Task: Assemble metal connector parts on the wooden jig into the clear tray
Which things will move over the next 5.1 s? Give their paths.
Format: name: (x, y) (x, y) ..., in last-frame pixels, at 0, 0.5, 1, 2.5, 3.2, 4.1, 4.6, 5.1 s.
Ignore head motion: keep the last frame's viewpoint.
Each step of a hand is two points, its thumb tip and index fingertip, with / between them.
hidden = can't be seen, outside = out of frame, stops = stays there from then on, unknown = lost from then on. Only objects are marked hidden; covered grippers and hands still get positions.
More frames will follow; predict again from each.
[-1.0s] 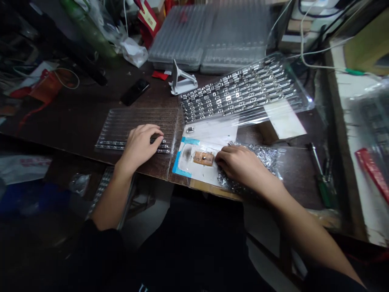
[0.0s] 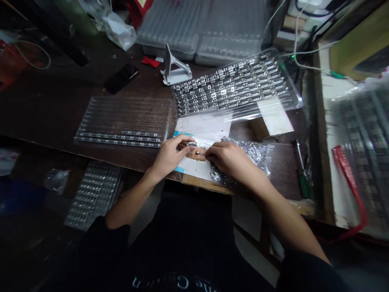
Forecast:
small silver metal connector: (191, 144) (197, 152) (190, 145) (202, 149) (161, 131) (157, 134) hidden hidden
left hand: (194, 144)/(194, 141) (197, 153)/(199, 150) (190, 147)/(193, 146) (199, 148)/(200, 147) (156, 131)/(159, 130) (153, 131)/(156, 130) (172, 127)/(175, 126) (204, 113)/(206, 110)
right hand: (211, 155)/(208, 157) (211, 147)/(204, 150) (203, 150)/(197, 152) (215, 145)/(205, 146) (197, 157)/(190, 156) (203, 146)/(201, 146) (207, 147)/(206, 148) (199, 155)/(197, 157)

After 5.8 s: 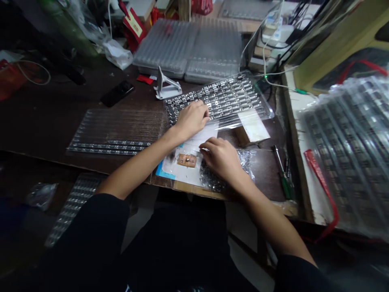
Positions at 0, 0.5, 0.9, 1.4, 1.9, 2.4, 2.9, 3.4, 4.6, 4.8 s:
small silver metal connector: hidden (181, 147) (186, 158) (187, 159) (180, 157) (193, 158) (194, 158) (167, 142) (151, 139) (156, 142)
left hand: (208, 118)/(208, 118) (182, 146)/(184, 142) (187, 161)/(185, 159) (187, 160)/(185, 160) (179, 159)/(179, 156) (192, 159)/(192, 158) (193, 159)/(192, 159) (164, 146)/(164, 144) (149, 139)/(150, 139) (153, 140)/(154, 140)
right hand: (201, 151)/(198, 150) (203, 151)/(201, 151) (200, 149)/(197, 150) (195, 155)/(190, 155) (187, 163)/(183, 162) (209, 158)/(211, 162) (207, 159)/(206, 163) (199, 163)/(198, 160) (189, 163)/(186, 164) (186, 165)/(181, 163)

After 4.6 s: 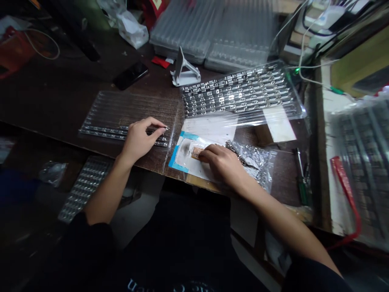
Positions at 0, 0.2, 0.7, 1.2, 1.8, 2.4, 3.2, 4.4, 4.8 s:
small silver metal connector: (167, 128) (171, 132) (161, 134) (163, 134) stops
small silver metal connector: hidden hidden hidden hidden (241, 117) (203, 153) (200, 154) (199, 148) (213, 154)
left hand: (164, 129)/(165, 128) (168, 130)/(169, 130) (160, 129)/(159, 132) (194, 119)/(195, 118) (230, 119)/(234, 116) (201, 154)/(202, 152) (199, 153)/(200, 154) (195, 150)/(196, 147) (211, 155)/(210, 153)
right hand: (204, 158)/(200, 158) (201, 160)/(195, 157) (219, 155)/(218, 155) (221, 153)/(215, 152) (219, 149)/(211, 148) (213, 150)/(207, 150) (206, 154)/(199, 153) (227, 156)/(224, 158) (235, 146)/(226, 147)

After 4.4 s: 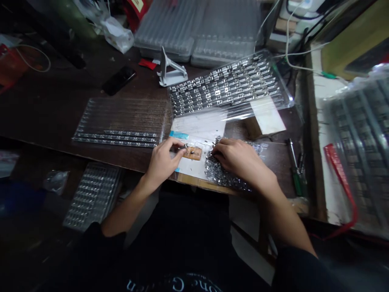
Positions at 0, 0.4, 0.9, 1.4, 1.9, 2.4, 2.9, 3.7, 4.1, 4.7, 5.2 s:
small silver metal connector: (186, 146) (200, 151) (199, 149) (150, 124) (154, 133) stops
small silver metal connector: hidden hidden hidden hidden hidden hidden hidden (200, 125) (191, 152) (190, 149) (181, 147)
left hand: (184, 149)/(185, 146) (200, 152)/(199, 150) (199, 151)/(198, 151) (148, 126)/(149, 124) (152, 133)/(153, 133) (151, 133)/(152, 135) (186, 123)/(189, 122) (199, 125)/(205, 122) (192, 153)/(188, 151) (188, 149)/(186, 148) (180, 150)/(180, 148)
right hand: (217, 153)/(215, 154) (221, 142)/(213, 143) (217, 141)/(205, 141) (191, 157)/(186, 158) (203, 147)/(198, 146) (207, 146)/(207, 145) (211, 149)/(210, 151) (217, 139)/(211, 140) (210, 142)/(205, 143) (199, 149)/(196, 150) (196, 154)/(194, 151)

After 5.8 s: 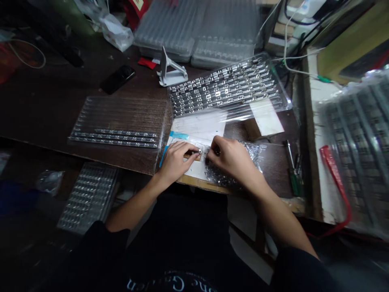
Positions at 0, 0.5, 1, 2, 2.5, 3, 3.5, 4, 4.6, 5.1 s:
small silver metal connector: (199, 152) (198, 149) (155, 128) (158, 134) (156, 134) (155, 134) stops
small silver metal connector: hidden hidden hidden hidden hidden (251, 99) (192, 147) (192, 152) (186, 150) (199, 152)
left hand: (198, 152)/(198, 153) (195, 149)/(195, 148) (154, 129)/(155, 128) (154, 133)/(153, 135) (187, 118)/(188, 117) (248, 100)/(248, 98) (191, 147)/(190, 144) (192, 154)/(192, 153) (183, 152)/(185, 150) (199, 152)/(198, 151)
right hand: (211, 149)/(211, 149) (208, 146)/(202, 146) (194, 157)/(190, 156) (211, 151)/(212, 154) (211, 154)/(210, 155) (213, 149)/(205, 149) (213, 144)/(202, 144) (202, 150)/(197, 149) (192, 156)/(189, 155) (207, 155)/(207, 157)

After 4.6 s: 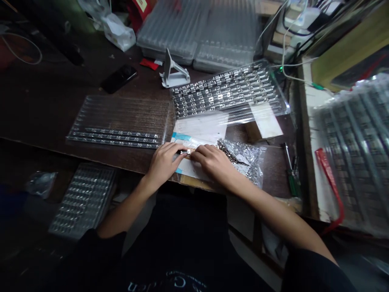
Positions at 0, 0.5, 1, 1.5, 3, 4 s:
small silver metal connector: (188, 151) (202, 153) (202, 151) (167, 131) hidden hidden
left hand: (185, 153)/(187, 151) (201, 153)/(201, 152) (200, 153)/(200, 153) (165, 133)/(163, 131) (202, 116)/(203, 116) (258, 101)/(258, 101)
right hand: (195, 157)/(191, 156) (209, 156)/(209, 159) (217, 150)/(211, 151) (196, 156)/(192, 156) (213, 155)/(212, 158) (211, 155)/(207, 155)

